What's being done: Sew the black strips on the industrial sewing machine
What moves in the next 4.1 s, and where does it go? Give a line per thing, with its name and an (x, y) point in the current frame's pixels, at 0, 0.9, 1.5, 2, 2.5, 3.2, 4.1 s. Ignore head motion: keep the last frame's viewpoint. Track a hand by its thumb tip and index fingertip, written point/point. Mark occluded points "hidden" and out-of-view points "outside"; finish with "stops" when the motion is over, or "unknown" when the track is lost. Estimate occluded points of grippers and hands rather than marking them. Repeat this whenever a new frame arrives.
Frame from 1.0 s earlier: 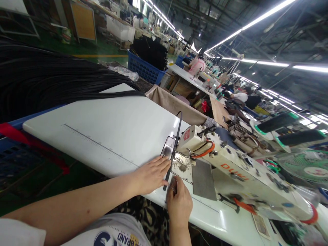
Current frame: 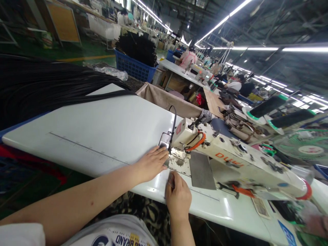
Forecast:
black strip: (175, 116) (176, 113) (174, 112) (155, 113) (151, 123) (149, 144) (145, 193)
small thread snips: (173, 184) (172, 184) (172, 184) (172, 184) (172, 185) (183, 197) hidden
left hand: (167, 167)/(169, 155) (166, 149)/(170, 148) (171, 144)/(175, 142) (165, 147)/(164, 147) (164, 156)/(164, 157) (159, 180)/(166, 171) (164, 175)/(166, 172)
right hand: (173, 178)/(172, 173) (173, 181)/(172, 174) (174, 182)/(172, 174) (174, 182)/(172, 174) (173, 183)/(171, 174) (180, 190)/(176, 184) unknown

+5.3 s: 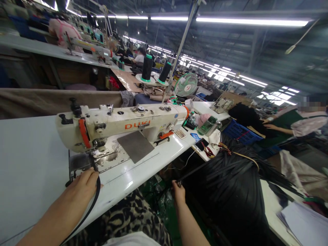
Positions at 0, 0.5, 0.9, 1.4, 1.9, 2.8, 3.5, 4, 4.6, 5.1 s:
black strip: (88, 213) (96, 201) (103, 199) (101, 194) (102, 180) (80, 145) (63, 122) (61, 114) (63, 108) (68, 106)
black strip: (197, 169) (188, 173) (198, 163) (174, 153) (141, 175) (122, 173) (114, 179) (113, 181) (111, 182) (93, 189)
small thread snips: (179, 183) (166, 189) (184, 173) hidden hidden hidden hidden hidden hidden hidden
left hand: (92, 186)/(102, 177) (87, 185)/(99, 175) (91, 183)/(99, 176) (92, 177)/(100, 168) (94, 177)/(100, 169) (96, 176)/(101, 169) (97, 176)/(101, 170) (85, 173)/(95, 162) (84, 164)/(93, 160) (93, 144)/(91, 134)
right hand: (176, 175)/(174, 180) (164, 179)/(163, 185) (180, 167)/(177, 172) (163, 167)/(163, 170) (142, 180)/(146, 171) (129, 178)/(133, 168) (121, 182)/(124, 172) (119, 184)/(122, 176) (118, 184)/(121, 175) (105, 189)/(103, 178)

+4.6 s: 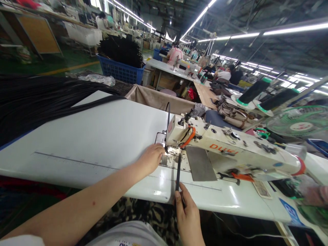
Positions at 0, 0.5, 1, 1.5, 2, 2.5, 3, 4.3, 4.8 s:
black strip: (169, 109) (169, 108) (170, 109) (170, 110) (156, 105) (135, 116) (135, 124) hidden hidden
black strip: (177, 187) (166, 182) (165, 177) (166, 173) (166, 169) (164, 155) (164, 155) (165, 159) (165, 163)
small thread snips: hidden hidden (169, 186) (169, 183) (172, 178) (153, 163) (146, 159) hidden hidden
left hand: (160, 153)/(166, 154) (168, 140)/(170, 133) unknown
right hand: (177, 191)/(177, 183) (167, 186)/(166, 174) (167, 182)/(166, 172) (167, 178)/(166, 168) (166, 173)/(165, 170) (152, 156)/(147, 160) (146, 155)/(144, 161) (166, 176)/(167, 164) (166, 177)/(167, 165)

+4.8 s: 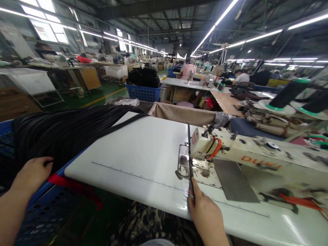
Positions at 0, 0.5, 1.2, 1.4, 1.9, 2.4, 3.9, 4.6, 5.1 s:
black strip: (192, 178) (191, 179) (191, 185) (190, 183) (189, 164) (187, 143) (190, 124) (178, 120) (166, 137)
left hand: (53, 159)/(53, 161) (161, 172)/(165, 166) (193, 190)/(192, 173) (194, 191)/(191, 172) (194, 192)/(191, 172) (195, 193)/(191, 173) (186, 163)/(190, 160) (187, 159)/(187, 157) (185, 164)/(185, 165)
right hand: (193, 193)/(193, 180) (194, 195)/(193, 180) (197, 189)/(198, 181) (197, 190)/(198, 183) (198, 192)/(198, 184) (199, 193)/(197, 185) (200, 196)/(197, 187) stops

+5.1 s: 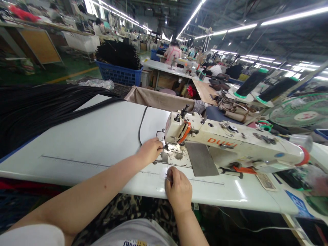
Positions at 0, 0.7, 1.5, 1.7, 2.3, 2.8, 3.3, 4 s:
black strip: (141, 123) (149, 142) (149, 196) (149, 196) (147, 195) (150, 189) (154, 190) (159, 188)
small thread snips: (171, 178) (183, 183) outside outside outside outside (210, 243) hidden
left hand: (161, 149)/(161, 150) (162, 169)/(168, 157) (164, 170)/(167, 165) (163, 171)/(167, 165) (166, 174)/(166, 164) (164, 172)/(165, 164) (164, 173)/(165, 164) (161, 169)/(165, 163)
right hand: (173, 177)/(170, 170) (178, 177)/(174, 175) (254, 240)/outside outside (280, 242)/outside outside (213, 230)/(210, 234) unknown

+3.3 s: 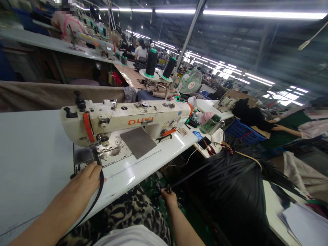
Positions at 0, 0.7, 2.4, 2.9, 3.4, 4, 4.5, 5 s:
black strip: (94, 202) (101, 196) (88, 143) (74, 126) (69, 115) (69, 109) (72, 102) (81, 103)
black strip: (190, 176) hidden hidden (132, 166) (127, 169) (122, 173) (109, 181) (104, 178)
left hand: (102, 177)/(102, 167) (95, 176)/(101, 166) (99, 170)/(104, 165) (100, 169)/(104, 165) (96, 169)/(101, 162) (89, 165)/(99, 154) (91, 141)/(94, 133) (97, 137)/(93, 128)

